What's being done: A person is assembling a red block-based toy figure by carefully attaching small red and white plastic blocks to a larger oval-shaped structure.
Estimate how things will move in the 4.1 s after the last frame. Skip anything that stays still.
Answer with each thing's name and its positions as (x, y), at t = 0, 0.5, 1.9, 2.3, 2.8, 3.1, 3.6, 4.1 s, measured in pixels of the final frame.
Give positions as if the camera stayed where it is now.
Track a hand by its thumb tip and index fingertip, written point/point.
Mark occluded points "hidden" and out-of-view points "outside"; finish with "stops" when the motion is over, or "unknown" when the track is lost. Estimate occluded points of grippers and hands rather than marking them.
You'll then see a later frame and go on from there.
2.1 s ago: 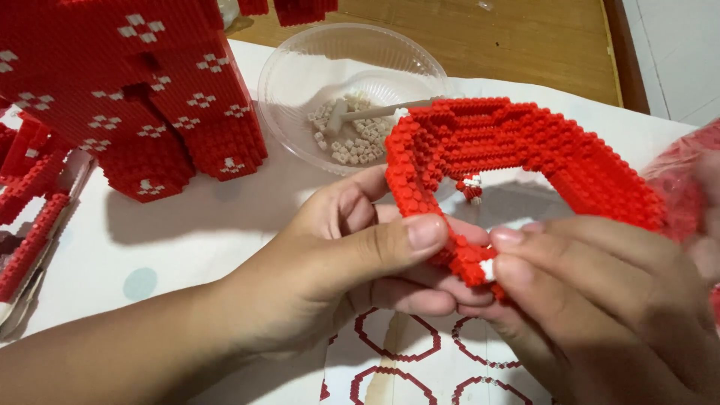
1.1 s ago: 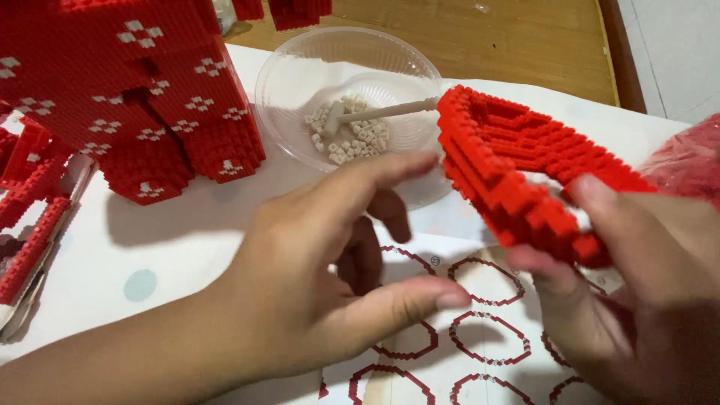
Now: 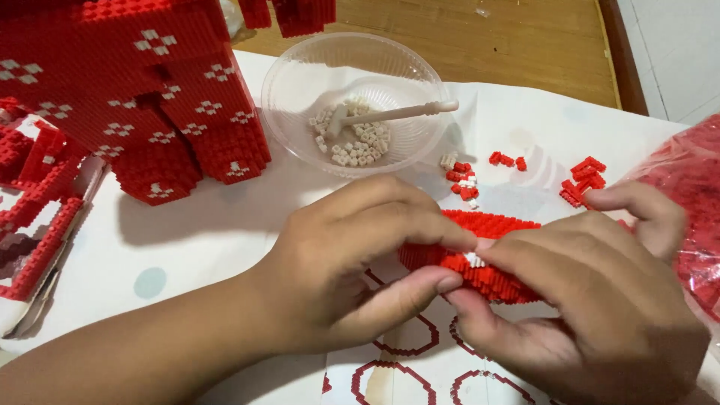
red oval block ring: (495, 253) (497, 254) (504, 253) (572, 257) (565, 240) (553, 221) (553, 189) (518, 162)
small white block: (475, 260) (475, 271) (490, 266) (429, 252) (430, 251) (465, 245) (480, 241) (424, 250)
left hand: (450, 283)/(460, 238) (444, 292)/(455, 256) (463, 309)/(474, 246) (441, 309)/(411, 227) (434, 297)/(407, 225) (444, 288)/(436, 217) (398, 184)/(443, 192) (395, 195)/(425, 165)
right hand: (456, 280)/(499, 248) (470, 292)/(490, 260) (471, 296)/(512, 257) (486, 343)/(499, 278) (570, 176)/(497, 179) (603, 160)/(536, 147) (644, 140)/(553, 127) (649, 116)/(568, 119)

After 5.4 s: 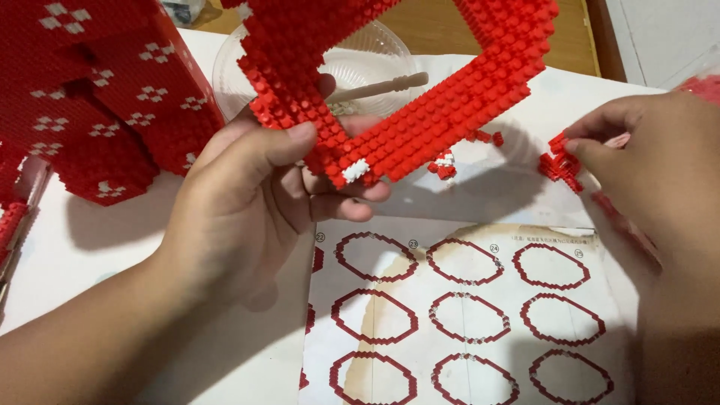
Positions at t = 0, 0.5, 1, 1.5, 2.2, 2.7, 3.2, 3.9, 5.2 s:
red oval block ring: (396, 62) (398, 65) (397, 73) (396, 89) (416, 109) (435, 117) (434, 116) (429, 114) (498, 166)
small white block: (356, 170) (352, 181) (333, 179) (341, 185) (365, 218) (380, 234) (384, 233) (386, 233) (454, 204)
small red block: hidden (543, 165) (478, 186) (475, 192) (484, 198) (399, 249) (399, 243) (399, 242) (481, 213)
left hand: (298, 124)/(356, 130) (293, 144)/(326, 94) (265, 122)/(326, 107) (292, 121)/(358, 134) (324, 163)/(354, 117) (351, 184)/(379, 118) (351, 188)/(377, 121) (354, 190)/(375, 125) (384, 222)/(358, 229)
right hand: (572, 144)/(570, 135) (556, 185)/(563, 186) (485, 200)/(492, 182) (490, 208)/(502, 192) (515, 211)/(529, 183) (452, 296)/(415, 257) (453, 277)/(410, 250) (447, 275)/(410, 250) (483, 276)/(496, 189)

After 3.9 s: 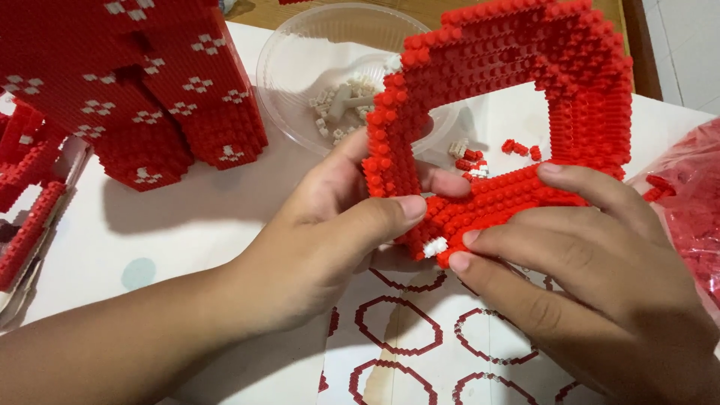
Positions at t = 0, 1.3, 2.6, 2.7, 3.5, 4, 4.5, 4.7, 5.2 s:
red oval block ring: (495, 129) (554, 186) (537, 205) (538, 200) (484, 245) (489, 245) (511, 252) (511, 232) (524, 156)
small white block: (435, 246) (503, 221) hidden hidden hidden hidden (468, 300) hidden hidden
small red block: (447, 256) (531, 233) (512, 270) (516, 270) (538, 274) (535, 285) hidden hidden hidden
left hand: (409, 201)/(431, 135) (440, 236)/(404, 239) (467, 289)/(484, 242) (468, 290)/(488, 235) (475, 325)/(522, 243) (476, 310)/(519, 251) (443, 328)/(453, 269) (453, 296)/(484, 240) (437, 260)/(470, 250)
right hand: (495, 295)/(460, 266) (527, 299)/(552, 211) (501, 290)/(520, 230) (495, 301)/(519, 238) (507, 294)/(562, 230) (520, 303)/(541, 259) (544, 339)/(589, 226) (536, 332)/(607, 240) (708, 117)/(584, 86)

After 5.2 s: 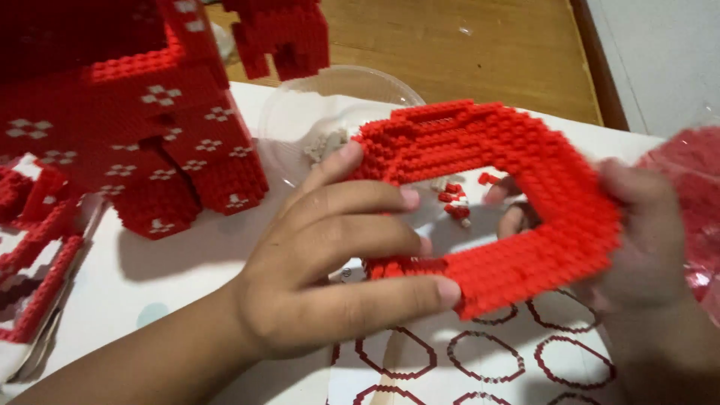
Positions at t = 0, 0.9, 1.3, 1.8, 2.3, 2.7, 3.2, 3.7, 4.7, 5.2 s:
red oval block ring: (486, 208) (467, 166) (437, 128) (423, 122) (421, 130) (433, 141) (429, 139) (428, 139) (421, 128) (422, 129)
small white block: hidden (381, 255) (373, 228) (384, 223) (388, 222) (391, 226) (390, 227) (386, 225) (377, 221) (378, 222)
left hand: (419, 303)/(444, 295) (397, 219)/(401, 176) (363, 183)/(383, 169) (378, 191)/(395, 171) (372, 184)/(403, 170) (363, 166)/(392, 168) (352, 180)/(384, 186) (349, 177)/(347, 219) (339, 169)/(388, 169) (340, 170)/(386, 169)
right hand: (626, 169)/(533, 142) (558, 189)/(534, 143) (592, 147)/(543, 134) (504, 201)/(498, 192) (479, 241)/(464, 222) (485, 240)/(481, 222) (494, 239)/(489, 212) (489, 237)/(483, 212) (490, 198)/(483, 181) (498, 203)/(488, 193)

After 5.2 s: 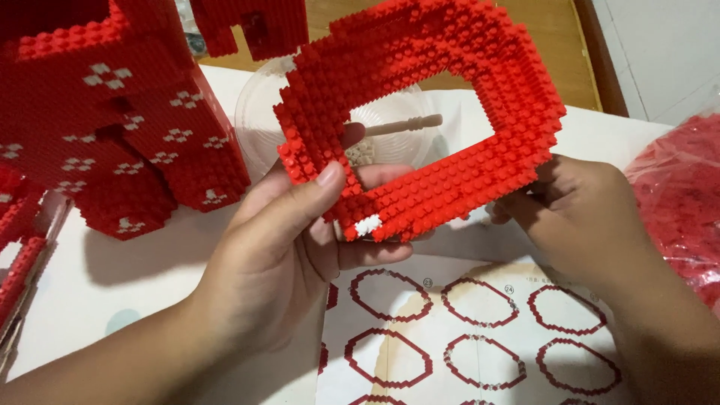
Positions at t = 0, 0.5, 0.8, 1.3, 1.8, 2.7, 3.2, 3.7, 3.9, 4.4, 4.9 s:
red oval block ring: (420, 118) (415, 122) (418, 118) (418, 119) (415, 117) (417, 117) (414, 115) (415, 114) (418, 115) (422, 113) (398, 102)
small white block: (368, 225) (366, 226) (368, 225) (366, 226) (364, 226) (363, 226) (363, 226) (360, 223) (359, 221) (379, 240) (404, 230)
left hand: (323, 166)/(379, 163) (325, 165)/(382, 168) (323, 162)/(373, 163) (325, 161)/(377, 158) (322, 163)/(370, 157) (322, 164)/(368, 153) (320, 159)/(363, 155) (316, 155)/(368, 147) (318, 158)/(384, 168) (355, 204)/(362, 135) (380, 227)/(360, 148)
right hand: (503, 200)/(491, 189) (492, 191)/(488, 181) (493, 194)/(489, 183) (488, 201)/(484, 180) (486, 194)/(480, 170) (486, 195)/(480, 183) (492, 197)/(485, 183) (457, 213)/(454, 169) (459, 216)/(457, 177) (435, 239)/(437, 176) (463, 256)/(465, 221)

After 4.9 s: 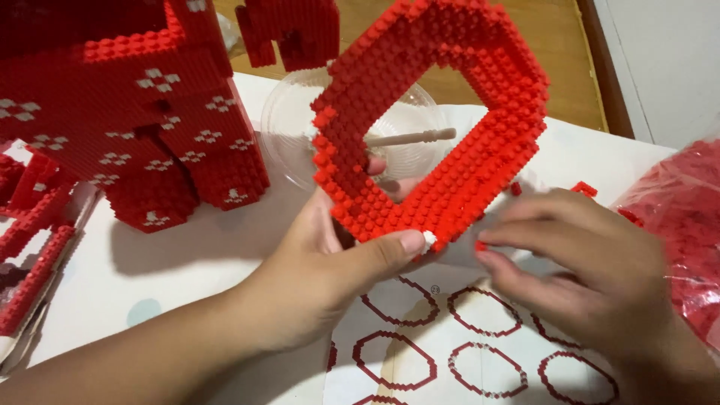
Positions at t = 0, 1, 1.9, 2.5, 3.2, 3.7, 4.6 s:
red oval block ring: (428, 124) (436, 123) (441, 107) (440, 109) (438, 115) (443, 121) (454, 133)
small white block: (428, 240) (447, 244) (452, 238) (452, 241) (450, 242) (451, 246) (452, 268)
left hand: (409, 236)/(387, 162) (429, 254)/(403, 189) (435, 249)/(415, 189) (438, 256)/(407, 190) (435, 258)/(399, 200) (440, 267)/(408, 211) (443, 279)/(417, 212)
right hand: (477, 266)/(481, 234) (484, 242)/(503, 226) (489, 245)/(510, 228) (485, 242)/(506, 223) (482, 247)/(502, 227) (480, 249)/(497, 229) (485, 257)/(457, 236)

